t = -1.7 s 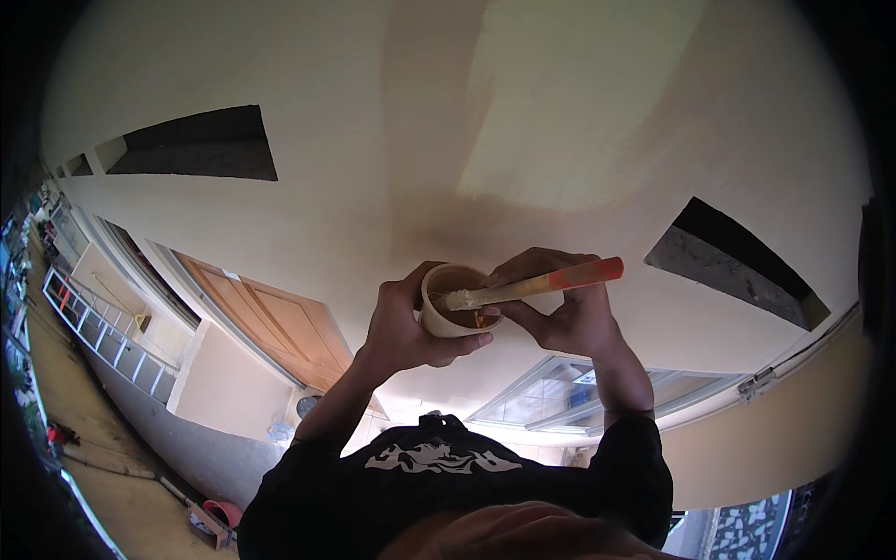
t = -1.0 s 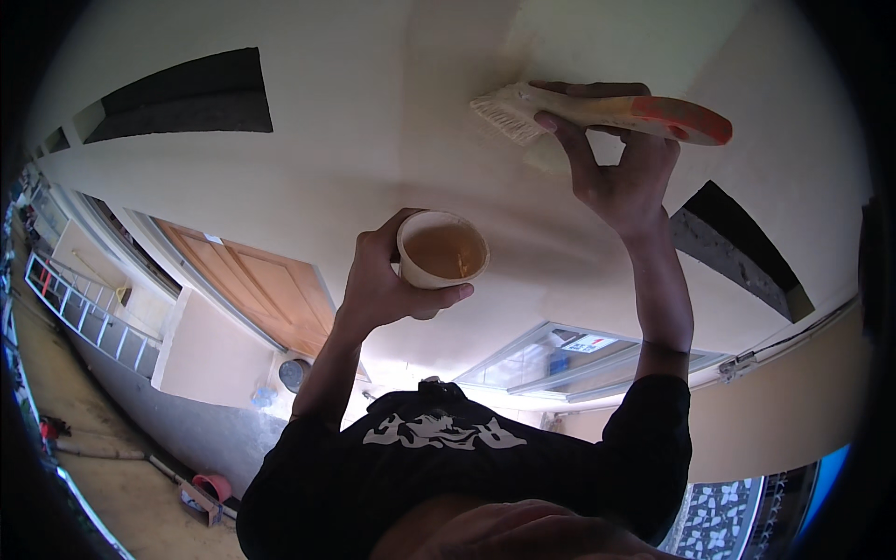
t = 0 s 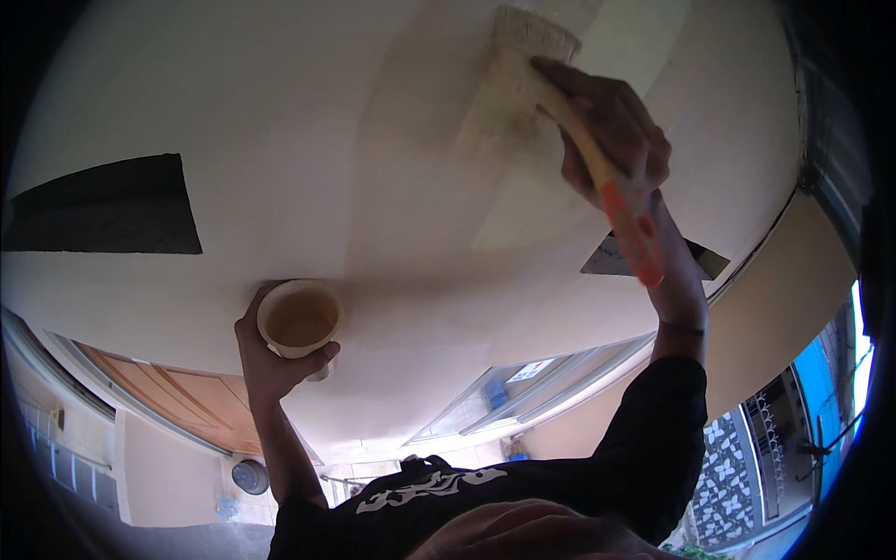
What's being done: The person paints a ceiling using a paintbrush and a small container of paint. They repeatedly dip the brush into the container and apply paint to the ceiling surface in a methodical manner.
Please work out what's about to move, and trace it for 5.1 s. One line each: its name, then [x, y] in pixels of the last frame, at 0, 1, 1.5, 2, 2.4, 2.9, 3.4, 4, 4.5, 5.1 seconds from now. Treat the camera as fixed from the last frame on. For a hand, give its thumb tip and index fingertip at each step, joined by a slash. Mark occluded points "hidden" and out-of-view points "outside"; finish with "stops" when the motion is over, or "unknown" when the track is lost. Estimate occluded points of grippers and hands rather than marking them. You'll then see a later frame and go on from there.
paintbrush with orange-tipped handle: [563, 115] [543, 179] [545, 184] [546, 188] [771, 26] hidden hidden [663, 53] [639, 147] [772, 146]
small plastic paint container: [301, 322] [297, 322] [308, 319] [295, 321] [297, 323] [296, 321] [291, 320] [270, 329] [282, 338] [327, 392]
left hand: [336, 348]/[298, 287] [333, 354]/[301, 291] [337, 350]/[309, 287] [326, 351]/[299, 289] [330, 353]/[300, 295] [329, 349]/[298, 290] [320, 352]/[292, 288] [295, 359]/[266, 295] [316, 367]/[282, 304] [354, 416]/[321, 350]
right hand: [550, 104]/[575, 93] [528, 187]/[551, 172] unknown

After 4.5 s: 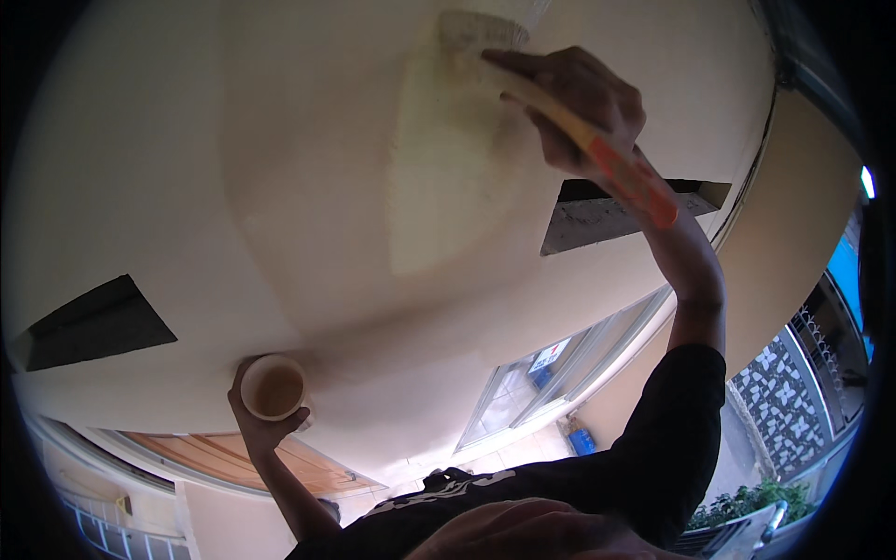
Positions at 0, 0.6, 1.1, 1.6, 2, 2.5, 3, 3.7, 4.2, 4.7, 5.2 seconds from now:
paintbrush with orange-tipped handle: [539, 101] [713, 30] [588, 89] [505, 354] [471, 408] [426, 404] [440, 395] [458, 400] [475, 387] [496, 402] [511, 238]
small plastic paint container: [274, 389] [324, 430] [354, 435] [410, 419] [424, 419] [411, 417] [414, 414] [425, 413] [440, 415] [458, 418] [406, 364]
left hand: [309, 409]/[268, 359] [353, 448]/[310, 394] [390, 461]/[347, 405] [443, 439]/[401, 394] [461, 433]/[415, 391] [449, 422]/[394, 386] [453, 423]/[397, 383] [461, 424]/[409, 387] [472, 425]/[432, 387] [486, 435]/[458, 387] [444, 392]/[395, 329]
right hand: [522, 96]/[541, 84] outside [578, 96]/[593, 76] [488, 359]/[503, 347] [456, 422]/[455, 401] [420, 420]/[414, 403] [424, 411]/[422, 393] [442, 412]/[443, 395] [489, 377]/[501, 343] [532, 395]/[529, 393] [566, 284]/[558, 255]

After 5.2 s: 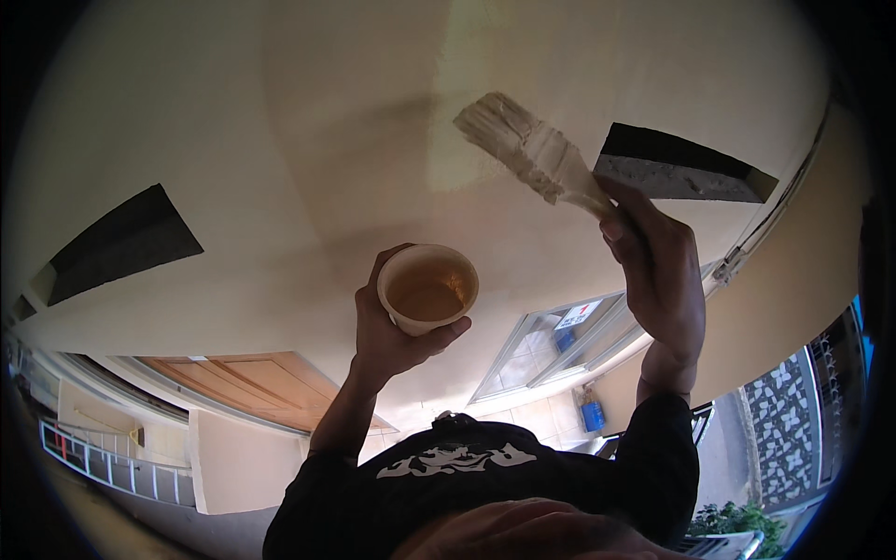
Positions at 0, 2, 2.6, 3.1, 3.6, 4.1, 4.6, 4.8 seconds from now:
paintbrush with orange-tipped handle: [549, 162] [476, 204] [473, 270] [526, 178] [564, 153] [588, 138] [598, 147] [538, 230]
small plastic paint container: [428, 290] [306, 288] stops
left hand: [465, 323]/[420, 253] [324, 314]/[295, 244] stops
right hand: [602, 216]/[595, 187] [505, 221]/[483, 243] [491, 295]/[480, 325] [538, 221]/[523, 252] [571, 196]/[555, 227] [594, 171]/[581, 205] [611, 160]/[603, 193] [561, 258]/[551, 286]

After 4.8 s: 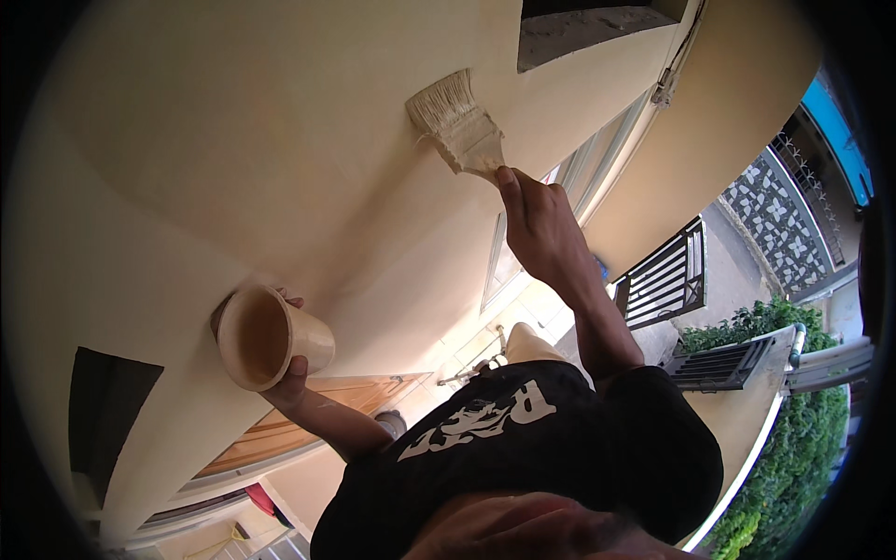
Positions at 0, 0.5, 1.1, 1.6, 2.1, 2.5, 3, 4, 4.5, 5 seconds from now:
paintbrush with orange-tipped handle: [469, 137] [486, 130] [498, 155] [506, 174] [503, 178] [501, 181] [506, 156] [524, 178] [387, 246] [464, 150]
small plastic paint container: [269, 339] [269, 340] [264, 347] [264, 345] [265, 349] [270, 350] [280, 359] [293, 369] [303, 384] [318, 392]
left hand: [302, 359]/[234, 295] [303, 360]/[234, 294] [299, 365]/[232, 297] [293, 364]/[230, 300] [292, 368]/[228, 305] [296, 374]/[231, 303] [313, 379]/[242, 317] [324, 391]/[263, 330] [335, 401]/[268, 349] [349, 402]/[288, 356]
right hand: [511, 156]/[511, 188] [513, 157]/[507, 179] outside [539, 193]/[527, 173] outside [519, 219]/[513, 184] [515, 203]/[515, 171] [526, 231]/[527, 198] [448, 259]/[429, 249] [488, 217]/[494, 170]

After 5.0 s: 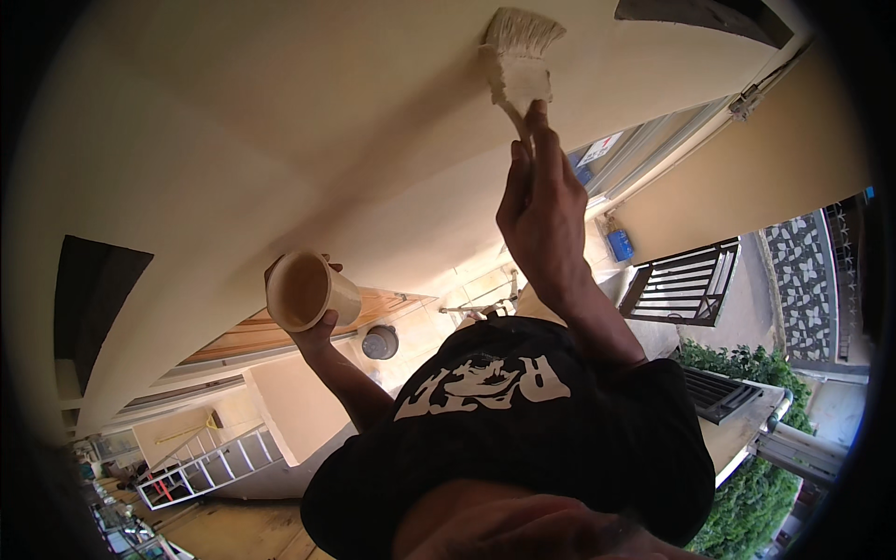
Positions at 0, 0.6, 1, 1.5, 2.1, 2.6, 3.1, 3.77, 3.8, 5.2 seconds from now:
paintbrush with orange-tipped handle: [522, 77] outside [336, 3] [352, 32] [363, 167] [379, 207] [426, 195] [432, 163] [438, 176] [473, 108]
small plastic paint container: [308, 293] [310, 276] [320, 284] [311, 283] [314, 294] [318, 300] [322, 302] [350, 280] [351, 279] [418, 262]
left hand: [336, 311]/[288, 250] [339, 304]/[296, 239] [350, 308]/[309, 250] [342, 304]/[296, 250] [345, 318]/[299, 257] [347, 318]/[305, 266] [350, 323]/[310, 268] [379, 307]/[333, 248] [382, 305]/[335, 246] [445, 294]/[409, 227]
right hand: [530, 154]/[550, 107] [516, 50]/[477, 45] [348, 38]/[341, 92] [382, 71]/[403, 136] [388, 195]/[395, 224] [401, 228]/[397, 253] [441, 220]/[431, 250] [446, 182]/[446, 215] [454, 193]/[451, 223] [501, 143]/[496, 184]

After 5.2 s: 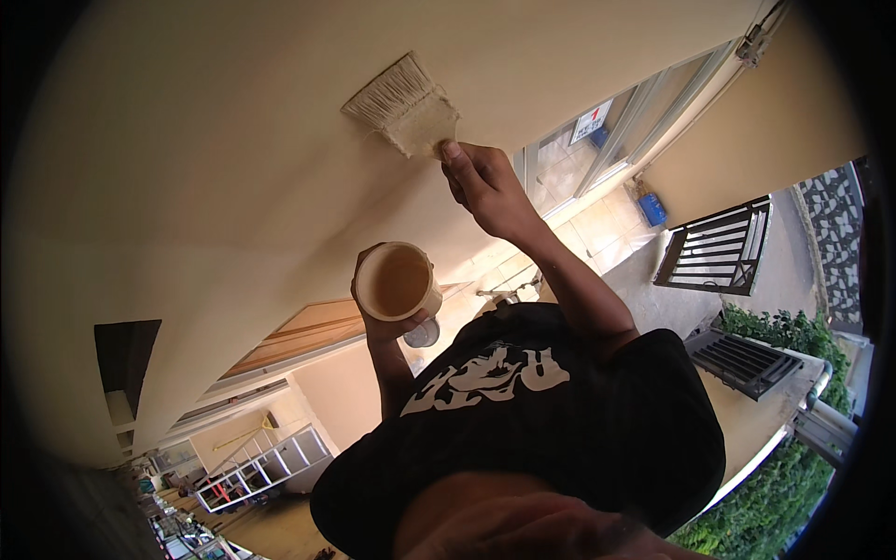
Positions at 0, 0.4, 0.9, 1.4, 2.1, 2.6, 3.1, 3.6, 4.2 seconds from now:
paintbrush with orange-tipped handle: [417, 120] [448, 135] [487, 128] [508, 134] [527, 171] [529, 161] [538, 101] [563, 149] [551, 110]
small plastic paint container: [396, 283] [400, 275] [401, 270] [414, 278] [431, 270] [438, 268] [449, 267] [439, 267] [448, 267]
left hand: [425, 312]/[385, 248] [428, 305]/[390, 240] [430, 303]/[392, 234] [444, 305]/[403, 243] [458, 300]/[427, 240] [470, 295]/[436, 237] [475, 296]/[445, 232] [469, 294]/[436, 235] [476, 295]/[444, 234]
right hand: [453, 154]/[459, 196] [477, 160]/[485, 206] [510, 154]/[516, 192] [529, 155]/[533, 193] [539, 184]/[540, 217] [543, 173]/[543, 209] [557, 121]/[563, 170] [579, 160]/[590, 187] [566, 132]/[577, 170]

